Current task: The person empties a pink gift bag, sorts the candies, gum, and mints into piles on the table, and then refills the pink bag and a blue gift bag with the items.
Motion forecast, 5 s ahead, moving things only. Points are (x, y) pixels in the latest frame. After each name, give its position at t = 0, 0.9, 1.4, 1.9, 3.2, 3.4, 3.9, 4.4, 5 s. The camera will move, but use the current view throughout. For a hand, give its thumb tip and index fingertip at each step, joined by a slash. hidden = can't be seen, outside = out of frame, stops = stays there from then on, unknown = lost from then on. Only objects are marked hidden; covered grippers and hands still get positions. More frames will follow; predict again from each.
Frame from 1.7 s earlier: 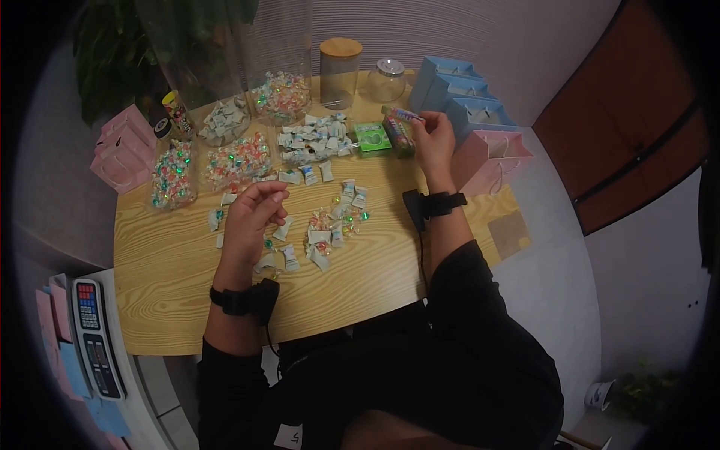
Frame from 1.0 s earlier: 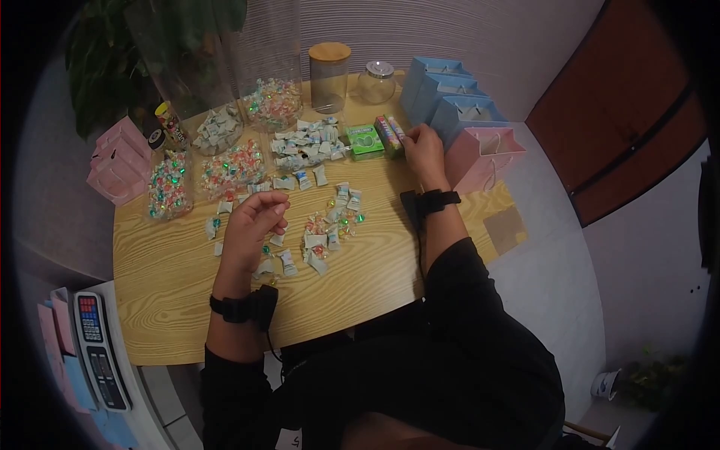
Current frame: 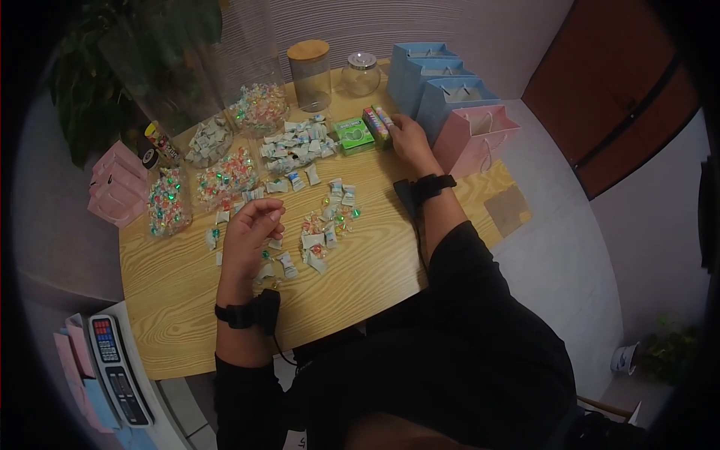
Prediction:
left hand: (274, 212)/(278, 203) (243, 232)/(243, 226) (248, 224)/(250, 215) (233, 221)/(231, 207) (243, 235)/(240, 223) (237, 230)/(235, 219) (239, 175)/(245, 164) (250, 192)/(251, 185) (250, 213)/(249, 208)
right hand: (389, 123)/(392, 117) (333, 196)/(326, 192) (300, 190)/(292, 189) (302, 201)/(296, 193) (294, 207)/(289, 203) (298, 199)/(295, 197) (321, 174)/(314, 169) (322, 181)/(323, 181) (325, 189)/(318, 186)

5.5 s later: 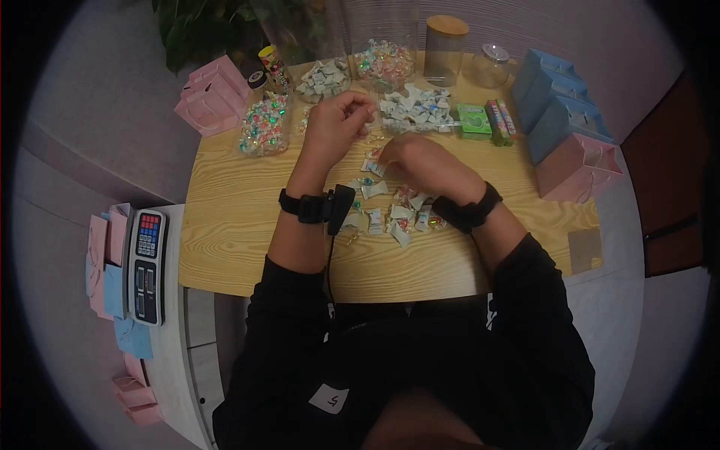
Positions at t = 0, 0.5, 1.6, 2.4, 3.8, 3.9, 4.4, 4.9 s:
left hand: (374, 112)/(376, 108) (350, 147)/(350, 145) (352, 196)/(349, 181) (396, 166)/(391, 160) (382, 117)/(380, 100) (373, 148)/(368, 139) (324, 211)/(321, 200) (334, 209)/(329, 199)
right hand: (396, 165)/(386, 158) (399, 181)/(395, 179) (433, 135)/(431, 123) (444, 125)/(443, 112) (452, 195)/(447, 169) (444, 194)/(440, 175) (426, 216)/(414, 201) (423, 150)/(424, 140)

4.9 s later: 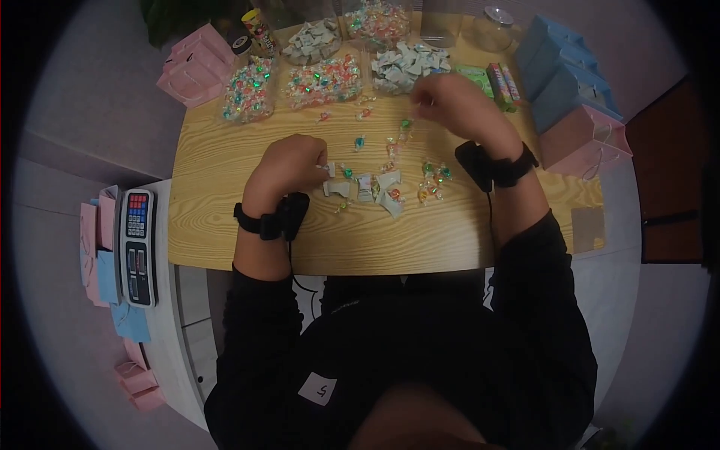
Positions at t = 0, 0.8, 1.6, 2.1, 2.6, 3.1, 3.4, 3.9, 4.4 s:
white wrapped candy: (338, 188) (338, 188) (338, 188) (338, 188) (338, 188) (340, 189) (356, 124) hidden hidden
white wrapped candy: hidden (305, 168) (322, 159) (348, 89) hidden hidden hidden hidden hidden
left hand: (321, 175)/(315, 164) (299, 146)/(290, 140) (327, 175)/(321, 157) (359, 117)/(353, 99) (336, 166)/(330, 152) (332, 201)/(323, 186) (350, 141)/(339, 130) (342, 97)/(331, 95) (327, 126)/(320, 117)
right hand: (418, 111)/(419, 100) (411, 80)/(409, 70) (372, 169)/(371, 154) (406, 121)/(411, 112) (388, 192)/(385, 180) (423, 73)/(427, 55) (443, 136)/(437, 102) (447, 191)/(433, 138) (367, 123)/(365, 104)

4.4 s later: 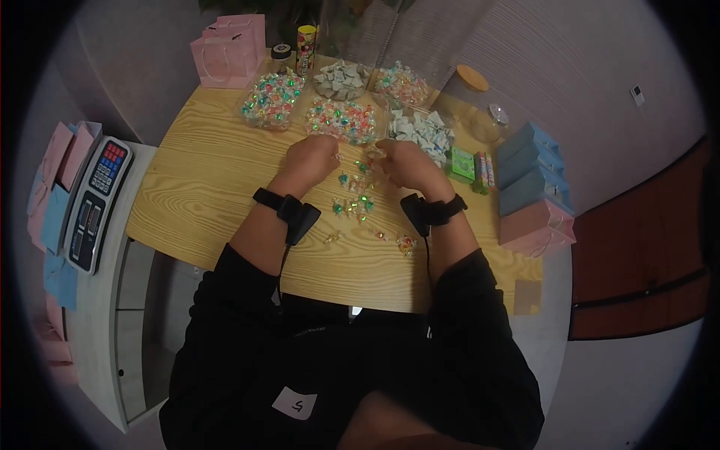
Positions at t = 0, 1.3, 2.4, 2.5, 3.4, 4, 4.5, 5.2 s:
left hand: (336, 161)/(332, 151) (348, 168)/(343, 161) (343, 124)/(335, 101) (337, 124)/(323, 97) (345, 117)/(342, 111) (329, 212)/(333, 199) (340, 217)/(342, 206) (337, 118)/(336, 115)
right hand: (375, 171)/(375, 154) (381, 189)/(381, 181) (366, 192)/(362, 183) (368, 189)/(365, 182) (390, 197)/(385, 187) (366, 206)/(363, 194) (379, 134)/(385, 120) (390, 205)/(388, 196)

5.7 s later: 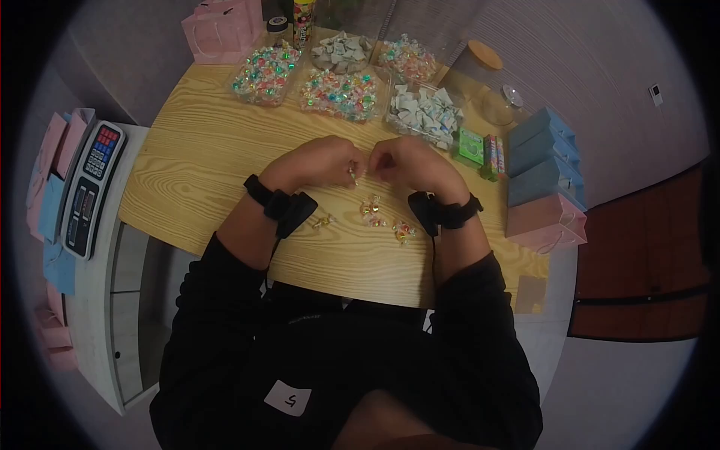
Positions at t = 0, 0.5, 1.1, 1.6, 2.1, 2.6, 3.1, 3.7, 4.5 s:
left hand: (347, 187)/(355, 174) (335, 143)/(335, 126) (329, 228)/(335, 212) (343, 94)/(338, 90) (343, 200)/(347, 188) (337, 202)/(345, 190) (350, 218)/(350, 206) (345, 188)/(346, 172) (332, 96)/(330, 93)
right hand: (382, 175)/(378, 165) (374, 205)/(369, 191) (370, 165)/(370, 153) (398, 171)/(404, 151) (403, 244)/(405, 221) (383, 115)/(384, 109) (381, 222)/(381, 195) (375, 144)/(375, 147) (364, 221)/(369, 208)

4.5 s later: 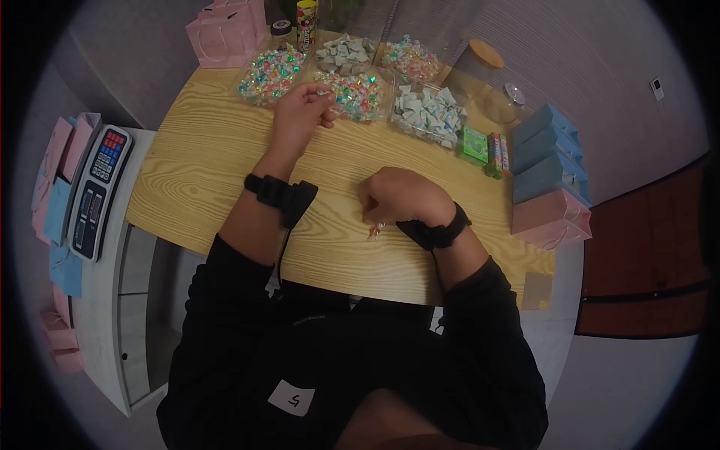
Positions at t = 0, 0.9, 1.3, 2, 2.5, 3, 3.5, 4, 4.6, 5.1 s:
pink paper gift bag: (551, 218) (551, 218) (551, 218) (469, 178) (415, 168) (353, 167) (340, 150) (370, 147) (384, 158) (421, 157)
left hand: (338, 98)/(335, 95) (339, 106)/(338, 97) (347, 111)/(348, 107) (386, 176)/(391, 162) (393, 145)/(396, 123) (368, 121)/(364, 107) (327, 124)/(343, 109) (350, 123)/(365, 122) (339, 103)/(366, 115) (340, 103)/(363, 120)
right hand: (371, 219)/(376, 207) (382, 133)/(384, 126) (548, 184)/(557, 172) (462, 202)/(466, 184) (491, 146)/(476, 150) (405, 203)/(398, 198) (412, 173)/(404, 173) (446, 157)/(432, 138) (433, 149)/(449, 130) (442, 141)/(469, 124)

